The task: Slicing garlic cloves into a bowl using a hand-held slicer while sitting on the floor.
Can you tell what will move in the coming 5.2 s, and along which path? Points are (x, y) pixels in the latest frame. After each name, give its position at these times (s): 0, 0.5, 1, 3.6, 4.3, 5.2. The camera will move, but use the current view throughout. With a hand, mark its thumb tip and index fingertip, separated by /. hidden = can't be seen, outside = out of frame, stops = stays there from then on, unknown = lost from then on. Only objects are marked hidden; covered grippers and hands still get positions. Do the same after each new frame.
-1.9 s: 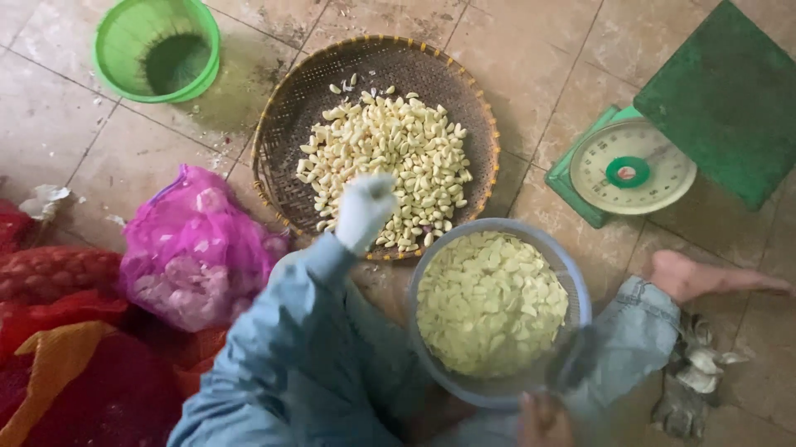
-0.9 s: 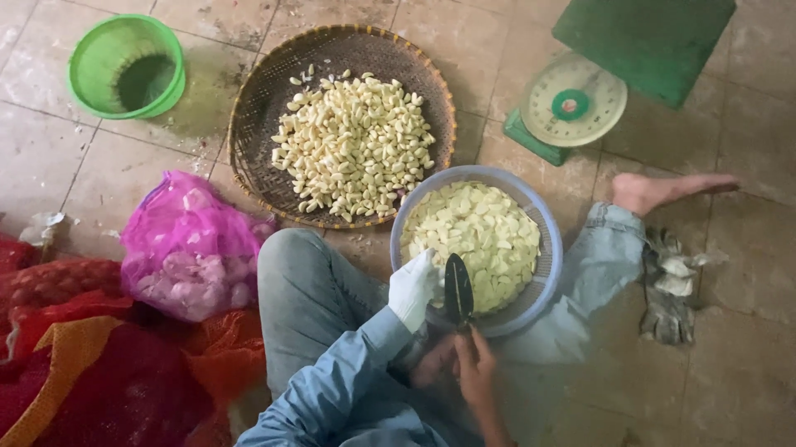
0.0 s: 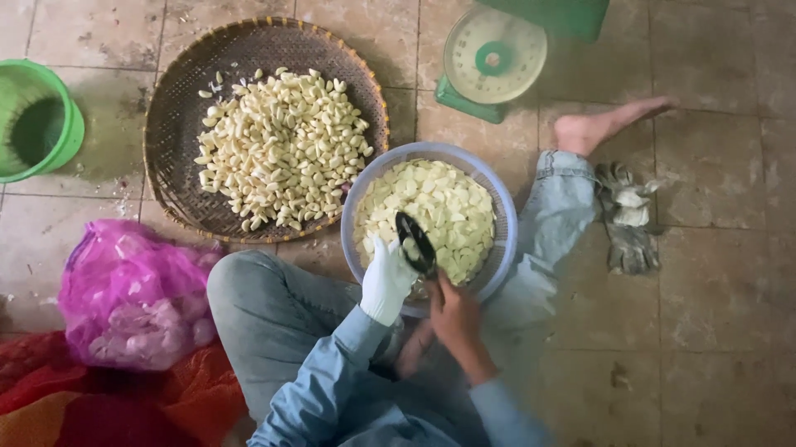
black hand-held slicer with wooden handle: (419, 250) (412, 254) (430, 236) (449, 231) (426, 243) (457, 227)
handful of peeled garlic cloves: (408, 248) (406, 255) (423, 235) hidden (417, 238) hidden
left hand: (390, 238)/(409, 231) (381, 218)/(407, 219) (384, 224)/(423, 224) (416, 234)/(423, 226) (388, 221)/(422, 220) (439, 254)/(440, 233)
right hand: (430, 286)/(439, 271) (431, 288)/(435, 280) (443, 273)/(449, 253) (460, 263)/(458, 249) (443, 285)/(447, 271) (466, 276)/(476, 254)

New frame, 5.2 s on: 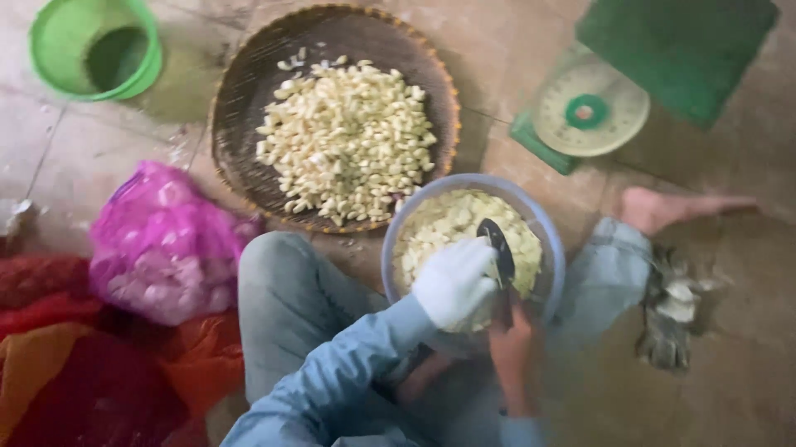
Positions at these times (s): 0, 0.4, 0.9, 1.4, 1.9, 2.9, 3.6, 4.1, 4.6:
black hand-held slicer with wooden handle: (499, 258) (518, 255) (517, 258) (515, 259) (498, 264) (480, 265) (471, 262) (475, 264) (466, 274)
handful of peeled garlic cloves: hidden hidden hidden hidden hidden (416, 221) (456, 259) (460, 261) (448, 278)
left hand: (488, 283)/(494, 264) (439, 279)/(451, 260) (375, 173)/(375, 149) (345, 151)/(339, 146) (329, 139)/(330, 141) (416, 221)/(420, 196) (430, 250)/(450, 254) (442, 245)/(454, 248) (435, 237)/(444, 237)
right hand: (496, 309)/(511, 289) (513, 298)/(527, 284) (513, 299)/(526, 287) (510, 302)/(526, 288) (495, 308)/(510, 290) (479, 314)/(490, 294) (474, 305)/(483, 283) (479, 301)/(478, 295) (471, 317)/(478, 302)

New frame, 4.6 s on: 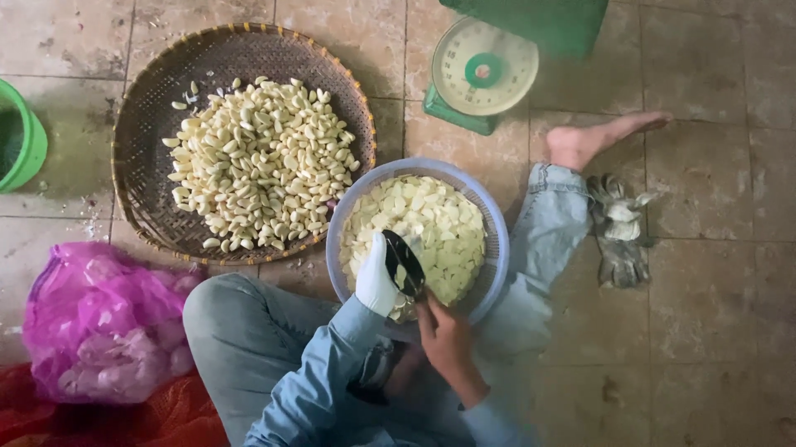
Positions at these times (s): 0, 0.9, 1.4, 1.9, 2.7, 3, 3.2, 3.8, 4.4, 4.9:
black hand-held slicer with wooden handle: (405, 268) (412, 261) (444, 242) (452, 241) (432, 253) (399, 265) (403, 269) (399, 266) (505, 255) (523, 262)
left hand: (374, 238)/(386, 236) (378, 241)/(408, 234) (432, 278)/(427, 257) (254, 254)/(249, 259) (287, 231)/(297, 227) (364, 243)/(378, 236) (365, 243)/(390, 229) (362, 232)/(387, 226) (434, 257)/(440, 245) (490, 261)/(488, 265)
right hand: (420, 309)/(425, 292) (428, 304)/(431, 283) (448, 293)/(460, 273) (457, 284)/(469, 266) (441, 297)/(448, 279) (416, 311)/(420, 290) (417, 311)/(422, 292) (416, 301)/(418, 291) (503, 293)/(517, 284) (523, 302)/(531, 294)

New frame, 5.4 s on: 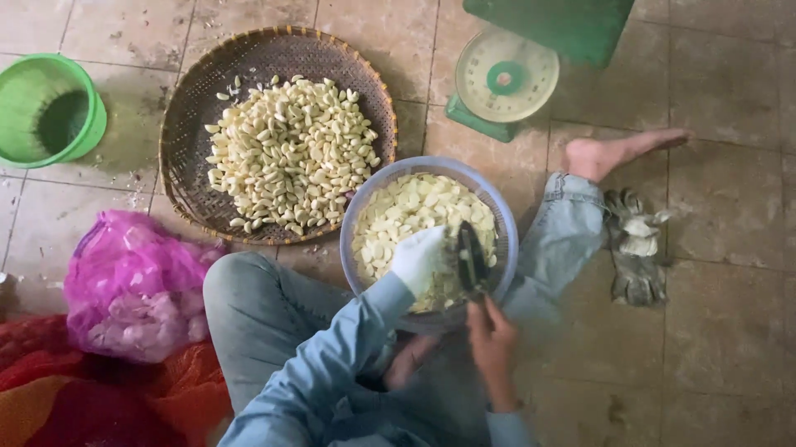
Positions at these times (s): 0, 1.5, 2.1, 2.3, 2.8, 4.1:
black hand-held slicer with wooden handle: (471, 266) (400, 255) (421, 230) (412, 252) (434, 225) (418, 252)
handful of peeled garlic cloves: hidden (396, 261) (418, 243) (408, 259) (430, 242) (412, 256)
left hand: (439, 231)/(447, 234) (372, 228)/(391, 225) (386, 233)/(409, 236) (387, 225)/(408, 230) (407, 241)/(423, 238) (397, 233)/(413, 236)
right hand: (473, 310)/(479, 293) (408, 292)/(417, 280) (428, 269)/(435, 257) (422, 289)/(429, 276) (436, 259)/(446, 253) (429, 297)/(437, 275)

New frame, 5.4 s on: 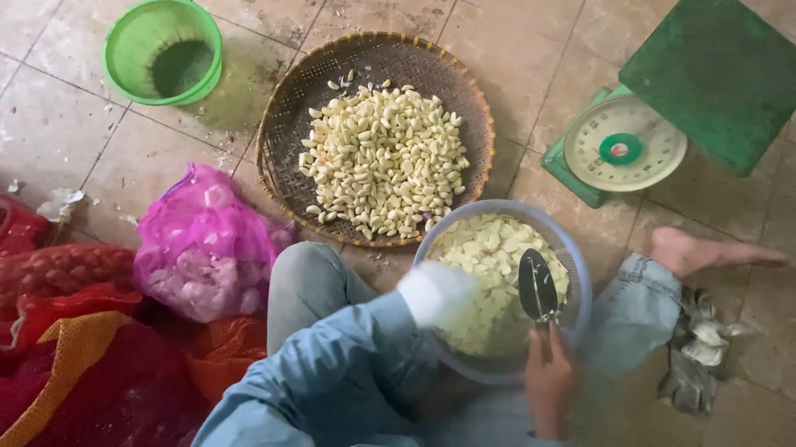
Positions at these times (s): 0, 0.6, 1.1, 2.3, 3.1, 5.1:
black hand-held slicer with wooden handle: (539, 293) (535, 294) (523, 295) (476, 314) (472, 292) (524, 285)
left hand: (462, 298)/(469, 287) (411, 168)/(405, 168) (421, 194)/(425, 188) (448, 265)/(476, 275) (444, 258)/(463, 261) (507, 318)/(512, 300)
right hand: (533, 339)/(550, 324) (529, 337)/(547, 325) (517, 340)/(534, 325) (479, 361)/(491, 341) (476, 336)/(487, 320) (518, 336)/(533, 319)

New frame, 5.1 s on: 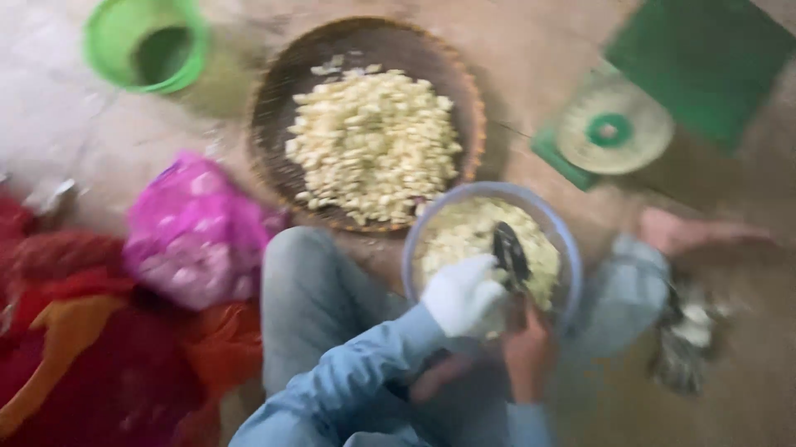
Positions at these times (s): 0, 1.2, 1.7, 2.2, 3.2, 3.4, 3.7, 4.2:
black hand-held slicer with wooden handle: (512, 261) hidden hidden (502, 265) (475, 285) (484, 287) (447, 293) (457, 288)
handful of peeled garlic cloves: hidden hidden hidden (324, 203) hidden hidden hidden (446, 283)
left hand: (494, 293)/(498, 275) (295, 199)/(291, 196) (293, 197)/(290, 195) (331, 205)/(336, 202) (466, 305)/(474, 302) (439, 271)/(454, 280) (409, 257)/(446, 260) (424, 248)/(449, 255)

